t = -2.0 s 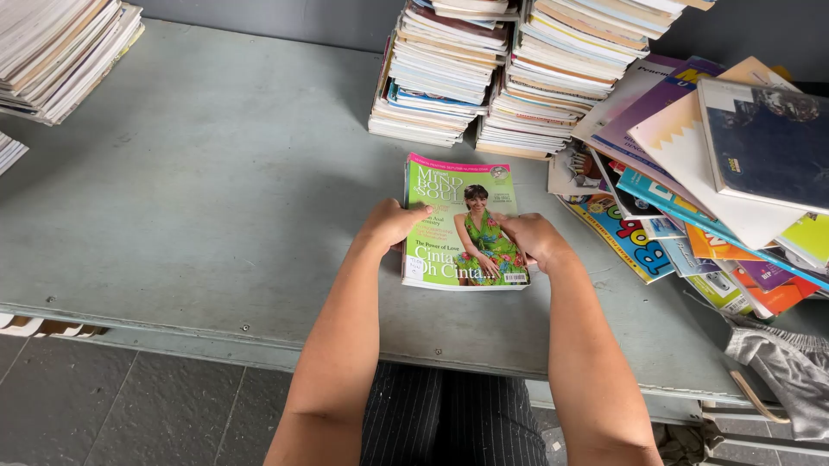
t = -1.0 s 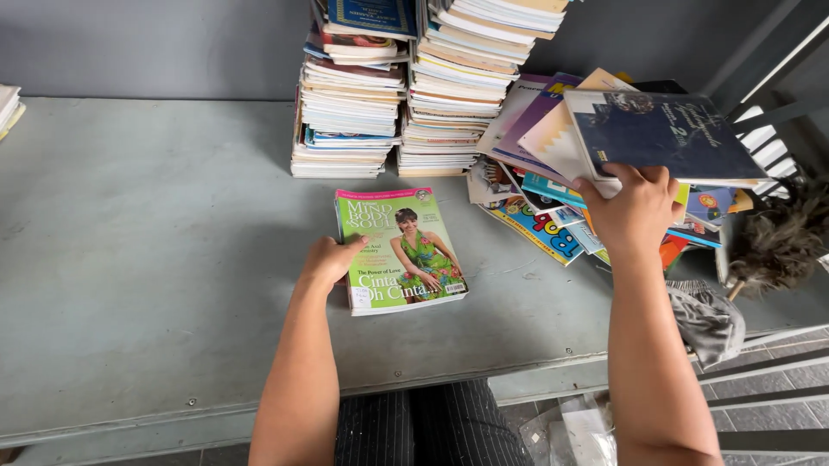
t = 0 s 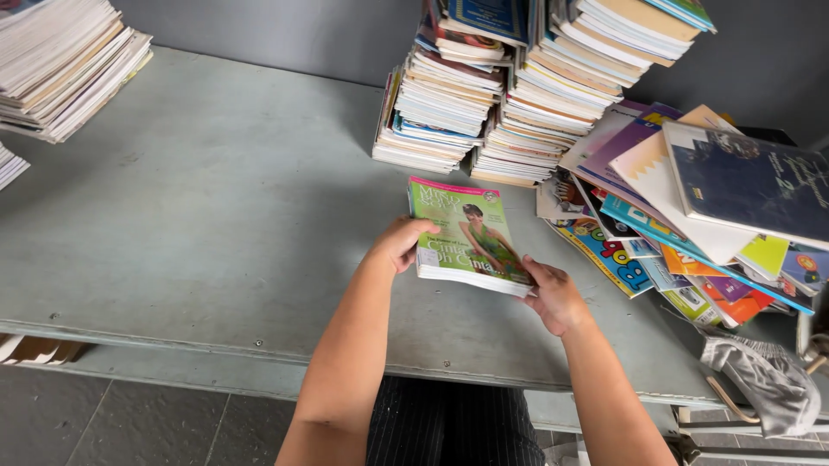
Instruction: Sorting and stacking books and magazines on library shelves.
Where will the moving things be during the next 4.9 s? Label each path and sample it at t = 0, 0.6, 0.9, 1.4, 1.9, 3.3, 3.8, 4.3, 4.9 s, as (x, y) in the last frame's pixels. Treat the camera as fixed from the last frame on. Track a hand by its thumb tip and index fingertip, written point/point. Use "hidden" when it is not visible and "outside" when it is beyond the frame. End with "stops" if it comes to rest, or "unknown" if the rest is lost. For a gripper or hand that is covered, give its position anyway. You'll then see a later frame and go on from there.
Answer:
stack of green Mind Body Soul magazines: (466, 236) (444, 235) (362, 205) (340, 191) (309, 141) (313, 96) stops
dark blue book: (754, 181) (754, 181) (754, 181) (754, 181) (754, 181) (754, 181) (730, 170) (732, 161) (676, 274)
left hand: (435, 229)/(430, 227) (413, 237)/(404, 227) (337, 218)/(332, 203) (322, 202)/(312, 193) (216, 170)/(193, 177) (256, 168)/(231, 159) (399, 192)/(389, 171) (381, 190)/(368, 173) (377, 195)/(366, 185)
right hand: (526, 255)/(519, 265) (487, 271)/(482, 258) (409, 232)/(408, 213) (366, 219)/(357, 237) (322, 169)/(323, 176) (444, 297)/(435, 267) (639, 207)/(678, 191) (768, 151)/(764, 150) (737, 176)/(705, 156)

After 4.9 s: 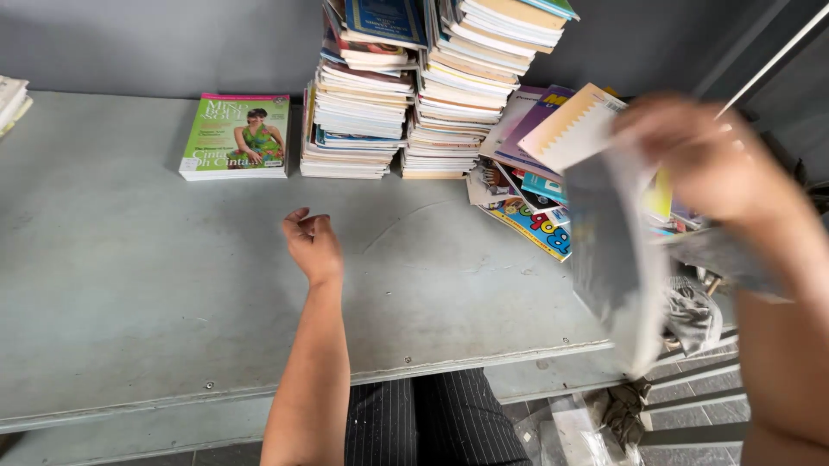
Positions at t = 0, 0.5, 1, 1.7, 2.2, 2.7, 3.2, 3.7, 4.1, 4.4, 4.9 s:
dark blue book: (619, 252) (423, 288) (414, 285) (408, 239) (350, 258) (342, 281) (342, 281) (342, 281) (342, 281) hidden hidden
white Vegetables board book: (583, 129) (608, 133) (614, 130) (682, 173) (439, 272) (408, 300) stops
lime green spiral-bound book: (659, 197) (659, 197) (659, 197) (659, 197) (659, 197) (659, 197) (641, 166) (632, 170) (393, 332) (371, 341) (371, 341)
purple Mimbar Ulama magazine: (531, 129) (531, 129) (531, 129) (531, 129) (531, 129) (531, 129) (531, 129) (531, 129) (531, 129) (573, 132) (423, 277)
left hand: (321, 221)/(308, 212) (309, 209)/(297, 203) (447, 374)/(422, 329) (323, 272)/(333, 258) (313, 310)/(335, 317) (347, 345)/(332, 319) (355, 350)/(344, 322) (382, 376)/(374, 344) (372, 380)/(324, 321) (376, 383)/(348, 334) (336, 360)/(312, 319)
right hand: (654, 157)/(624, 142) (544, 183)/(562, 149) (647, 170)/(628, 153) (726, 304)/(726, 297) (520, 224)/(515, 208) (484, 188)/(490, 164) (561, 169)/(560, 179) (567, 173)/(582, 179) (382, 343)/(393, 301) (580, 190)/(584, 167) (471, 355)/(457, 336)

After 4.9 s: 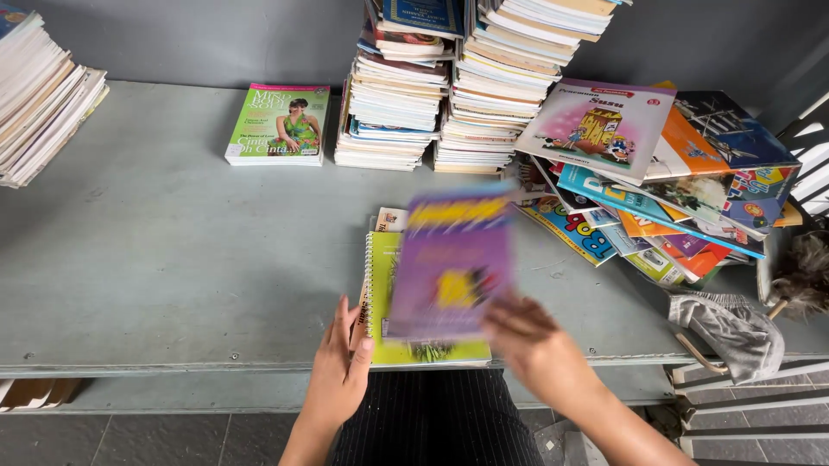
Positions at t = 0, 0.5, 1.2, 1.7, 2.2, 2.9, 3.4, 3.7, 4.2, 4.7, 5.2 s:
purple Mimbar Ulama magazine: (453, 265) (432, 289) (458, 238) (470, 195) (485, 204) (478, 201) (489, 193) (481, 212) (492, 236) (487, 223) (486, 215)
pink and white Penemuan Susu book: (597, 127) (600, 129) (413, 296) (432, 286) (469, 269) (471, 260) (471, 258) (470, 267) (476, 277) (470, 272) (471, 270)
What? Alam Semesta book: (712, 133) (712, 133) (712, 133) (712, 133) (712, 133) (712, 133) (712, 133) (712, 133) (685, 129) (703, 106) (685, 158)
left hand: (368, 337)/(346, 299) (390, 347)/(370, 311) (390, 284)/(347, 285) (408, 291)/(379, 274) (412, 265)/(385, 232) (408, 278)/(389, 243) (440, 281)/(397, 239) (442, 280)/(418, 255) (430, 290)/(418, 261) (429, 286)/(415, 257) (430, 283)/(417, 267)
right hand: (498, 343)/(485, 323) (580, 162)/(578, 155) (471, 300)/(496, 283) (465, 288)/(492, 272) (501, 280)/(517, 246) (495, 285)/(522, 246) (489, 288)/(516, 250) (538, 251)/(561, 225) (636, 171)/(683, 168) (777, 146)/(780, 139) (691, 191)/(709, 177)

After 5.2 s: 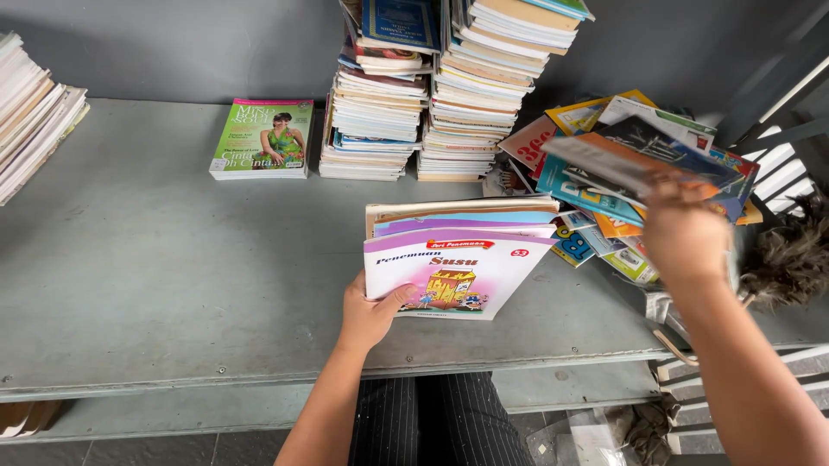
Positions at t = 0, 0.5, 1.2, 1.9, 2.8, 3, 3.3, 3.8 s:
purple Mimbar Ulama magazine: (464, 221) (207, 174) (182, 254) (174, 258) stops
pink and white Penemuan Susu book: (451, 276) (283, 251) (242, 302) (235, 289) (234, 316) stops
What? Alam Semesta book: (648, 162) (543, 204) (424, 266) (424, 266) (394, 222) (400, 214) (492, 166) (475, 206)
National Geographic Hutan Batu magazine: (661, 123) (661, 123) (637, 145) (542, 228) (436, 293) (438, 295) (477, 253) (473, 262)
left hand: (412, 290)/(399, 275) (265, 289)/(265, 291) (204, 331)/(191, 327) (247, 327)/(229, 309) (413, 284)/(368, 284) (410, 281)/(401, 279) (430, 269)/(427, 277) (408, 264)/(405, 250)
right hand: (660, 194)/(676, 180) (611, 291)/(604, 276) (603, 188)/(611, 173) (639, 183)/(629, 188) (477, 266)/(496, 268) (472, 278)/(491, 275) (520, 261)/(525, 236) (511, 270)/(535, 240)

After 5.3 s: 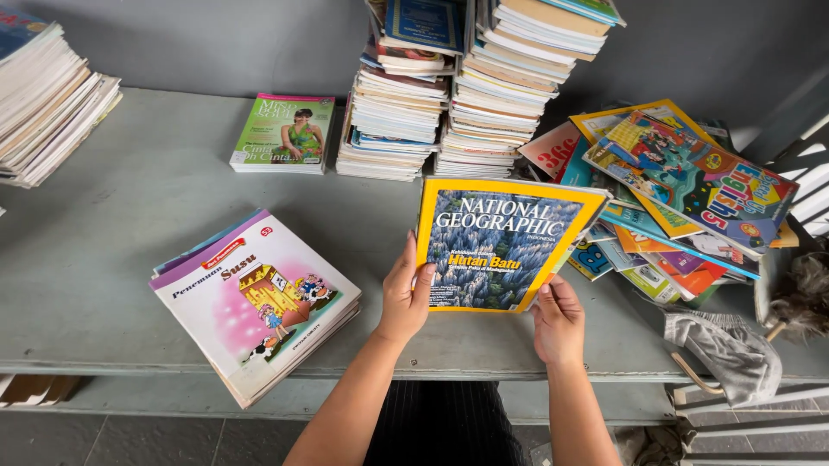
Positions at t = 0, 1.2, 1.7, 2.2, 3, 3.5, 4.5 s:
What? Alam Semesta book: hidden (565, 227) (571, 222) (569, 227) hidden hidden (584, 213)
National Geographic Hutan Batu magazine: (499, 249) (492, 240) (494, 242) (499, 245) hidden hidden (517, 245)
colorful Speed Up English 5 book: (693, 181) (685, 175) (767, 150) (720, 260) (510, 258) (505, 253) (416, 215)
left hand: (430, 268)/(412, 235) (430, 267)/(429, 243) (431, 268)/(429, 242) (429, 270)/(432, 248) (443, 282)/(422, 263) (430, 275)/(415, 269) (343, 267)/(324, 264)
right hand: (545, 285)/(539, 271) (744, 229)/(751, 254) outside outside/(826, 257) (561, 253)/(602, 227) (572, 260)/(565, 246) (537, 259)/(540, 235)

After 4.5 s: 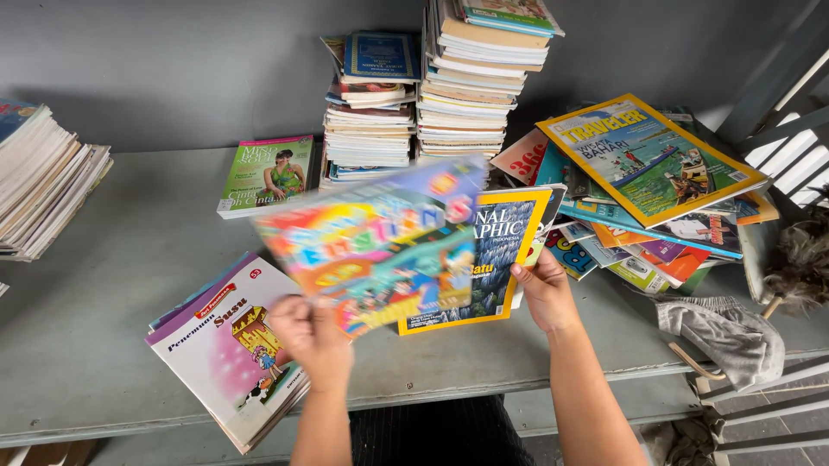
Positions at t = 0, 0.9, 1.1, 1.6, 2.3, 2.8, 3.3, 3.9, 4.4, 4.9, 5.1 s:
National Geographic Hutan Batu magazine: (492, 259) (465, 274) (465, 267) (469, 270) (446, 256) (449, 304) (384, 265) stops
colorful Speed Up English 5 book: (378, 249) (430, 194) (451, 199) (466, 214) hidden hidden hidden hidden hidden hidden hidden
yellow Traveler magazine: (650, 159) (650, 159) (650, 159) (650, 159) (650, 159) (599, 199) (465, 301) stops
dark green book with fish cover: hidden hidden hidden hidden hidden (635, 145) (635, 145) (632, 150) (642, 146) (652, 150) (659, 133)
left hand: (321, 305)/(301, 306) (367, 265)/(361, 251) (378, 283)/(389, 270) (408, 283)/(398, 278) (409, 277)/(405, 286) (386, 294)/(398, 312) (422, 309)/(407, 308) (415, 308)/(406, 312) stops
right hand: (513, 270)/(513, 246) (512, 277)/(516, 257) (514, 274)/(522, 249) (494, 280)/(512, 244) (587, 228)/(618, 197) (585, 245)/(586, 236) (522, 248)/(529, 224) (700, 180)/(708, 191) (700, 169)/(711, 180) (721, 174)/(731, 183) (754, 152)/(759, 152)

